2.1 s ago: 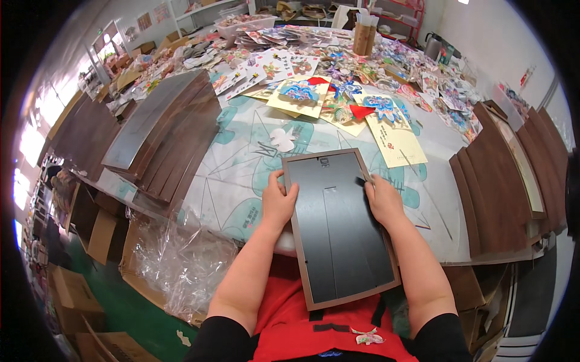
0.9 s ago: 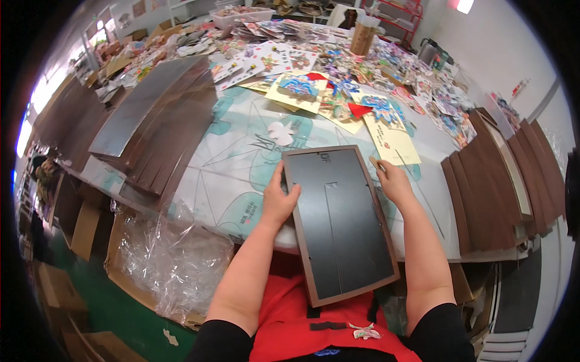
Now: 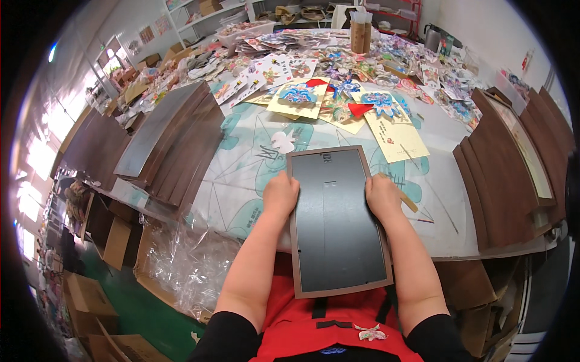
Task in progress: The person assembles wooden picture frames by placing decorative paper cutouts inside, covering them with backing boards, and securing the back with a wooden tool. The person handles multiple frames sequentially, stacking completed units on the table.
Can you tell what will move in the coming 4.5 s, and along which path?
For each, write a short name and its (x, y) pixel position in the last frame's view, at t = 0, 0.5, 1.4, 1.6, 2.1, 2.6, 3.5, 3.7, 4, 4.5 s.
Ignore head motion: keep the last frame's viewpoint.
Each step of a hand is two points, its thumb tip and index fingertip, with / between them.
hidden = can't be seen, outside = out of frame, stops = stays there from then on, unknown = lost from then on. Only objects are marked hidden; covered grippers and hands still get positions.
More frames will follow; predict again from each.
black backing board with stand: (337, 220) (334, 221) (338, 218) (335, 219) (335, 214) (335, 215) (302, 171) (240, 172) (236, 200) (242, 196)
left hand: (293, 179)/(285, 183) (317, 155)/(314, 151) (302, 246)/(290, 234) (298, 244)/(288, 234) (343, 279)/(345, 254) (355, 289)/(356, 283) (253, 242)/(262, 214) (202, 203)/(215, 191) (209, 209)/(207, 202) (295, 211)/(295, 193)
right hand: (367, 178)/(374, 187) (371, 183)/(372, 190) (375, 201)/(378, 194) (373, 221)/(379, 215) (374, 218)/(376, 216) (373, 220)/(376, 215) (380, 221)/(375, 220) (381, 221)/(377, 219) (381, 225)/(378, 222) (384, 206)/(384, 204)

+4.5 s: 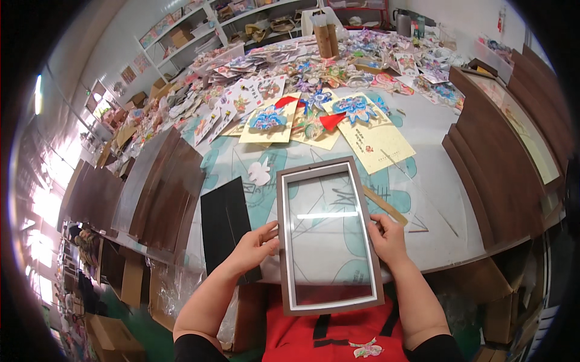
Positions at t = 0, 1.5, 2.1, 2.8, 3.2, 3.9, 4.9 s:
brown wooden picture frame: (328, 235) (334, 243) (255, 338) stops
cream card with blue kite cutout and red tassel: (370, 130) (303, 89) (267, 236) (274, 234) (275, 221) (198, 311) (262, 250)
left hand: (277, 243)/(277, 224) (246, 113)/(244, 97) (216, 276)/(213, 268) (271, 282)/(250, 269) (247, 314)/(240, 303) (173, 334)/(142, 302) (189, 293)/(178, 273)
right hand: (368, 223)/(369, 219) (368, 217)/(368, 215) (322, 269)/(316, 235) (295, 293)/(288, 275) (319, 268)/(314, 245) (249, 323)/(226, 314) (299, 260)/(293, 240)

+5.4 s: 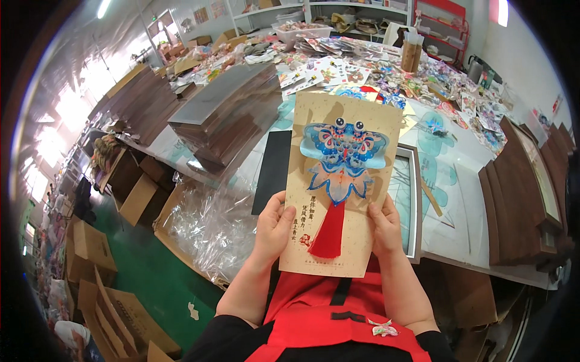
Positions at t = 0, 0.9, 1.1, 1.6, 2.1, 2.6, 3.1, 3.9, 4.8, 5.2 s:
black backing board with stand: (275, 170) (275, 170) (275, 170) (275, 170) (275, 170) (275, 170) (275, 170) (291, 171) (309, 162) (334, 170)
cream card with blue kite cutout and red tassel: (339, 183) (343, 187) (282, 185) (356, 124) (383, 206) (386, 200) (385, 197) (390, 199) stops
left hand: (293, 206)/(295, 192) (308, 204)/(323, 195) (292, 186)/(307, 174) (260, 202)/(265, 194) (265, 215)/(268, 207) (260, 221)/(262, 214) (263, 223)/(265, 215) (270, 211)/(275, 213) (275, 209)/(281, 208) (292, 216)/(299, 210)
right hand: (371, 202)/(368, 185) (324, 174)/(309, 174) (329, 174)/(322, 172) (425, 175)/(424, 168) (420, 199)/(416, 195) (420, 188)/(417, 188) (418, 185)/(416, 184) (399, 180)/(402, 165) (384, 230)/(390, 202) (401, 258)/(402, 234)

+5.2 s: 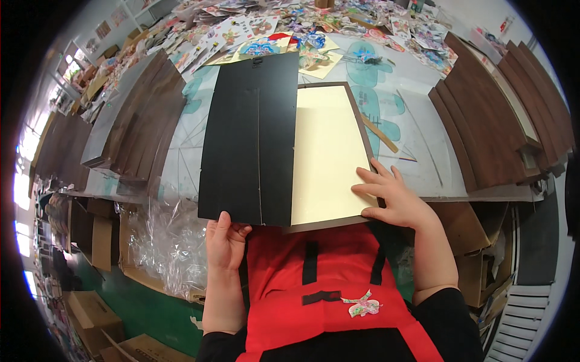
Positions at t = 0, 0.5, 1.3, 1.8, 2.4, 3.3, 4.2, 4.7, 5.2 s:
brown wooden picture frame: (329, 155) (329, 155) (325, 152) (324, 152) (312, 149) stops
black backing board with stand: (249, 141) (271, 144) (329, 154) (323, 151) (312, 149) stops
flat wooden stick tool: (380, 133) (380, 133) (380, 133) (380, 133) (380, 133) (374, 90) hidden hidden hidden
cream card with blue kite cutout and red tassel: (326, 155) (326, 155) (285, 153) hidden hidden hidden hidden hidden hidden
left hand: (221, 212)/(227, 201) (236, 211)/(243, 201) (283, 215)/(278, 198) (302, 219)/(288, 186) (336, 168)/(328, 138) (344, 159)/(332, 134) (345, 152)/(330, 135) (353, 145)/(336, 123) (354, 144)/(337, 126)
right hand: (363, 214)/(355, 187) (361, 207)/(355, 196) (372, 171)/(373, 150) (367, 172)/(370, 155) (365, 178)/(366, 161) (375, 96)/(371, 89) (327, 102)/(309, 95) (335, 93)/(325, 83) (322, 98)/(314, 89)

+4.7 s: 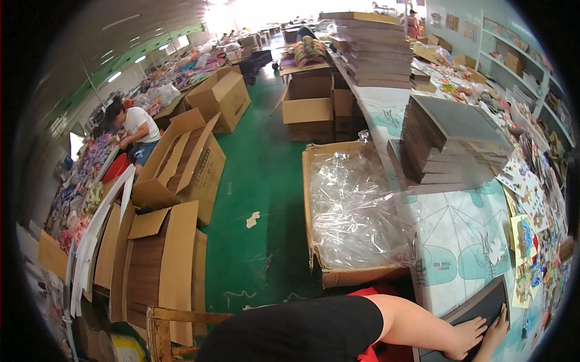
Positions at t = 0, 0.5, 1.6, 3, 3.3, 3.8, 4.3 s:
flat wooden stick tool: hidden hidden hidden (480, 326) (454, 331) stops
left hand: (465, 356)/(481, 336) (466, 356)/(479, 338) outside/(473, 347) outside outside stops
right hand: (499, 320)/(507, 308) (500, 319)/(505, 308) (497, 327)/(504, 314) (471, 337)/(479, 324) (444, 343)/(449, 331) (443, 344)/(450, 331) (441, 350)/(446, 333)

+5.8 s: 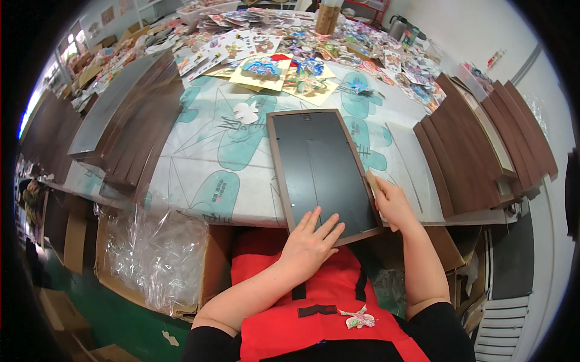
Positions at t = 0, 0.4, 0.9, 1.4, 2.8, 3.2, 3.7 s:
brown wooden picture frame: (323, 176) (322, 175) (323, 173) (323, 171) (321, 171) (273, 153) (294, 158)
black backing board with stand: (323, 176) (322, 175) (323, 173) (323, 171) (321, 171) (310, 165) (294, 158)
flat wooden stick tool: (374, 188) (367, 186) (373, 194) (355, 229) (398, 200) stops
left hand: (334, 249)/(342, 226) (335, 251)/(343, 227) (318, 244)/(327, 217) (339, 240)/(340, 215) (283, 212)/(277, 201) (301, 202)/(320, 194) (253, 200)/(255, 190)
right hand: (379, 189)/(370, 179) (369, 202)/(369, 187) (374, 205)/(368, 189) (361, 235)/(351, 225) (364, 213)/(364, 184) (336, 294)/(312, 277) (361, 227)/(361, 188)

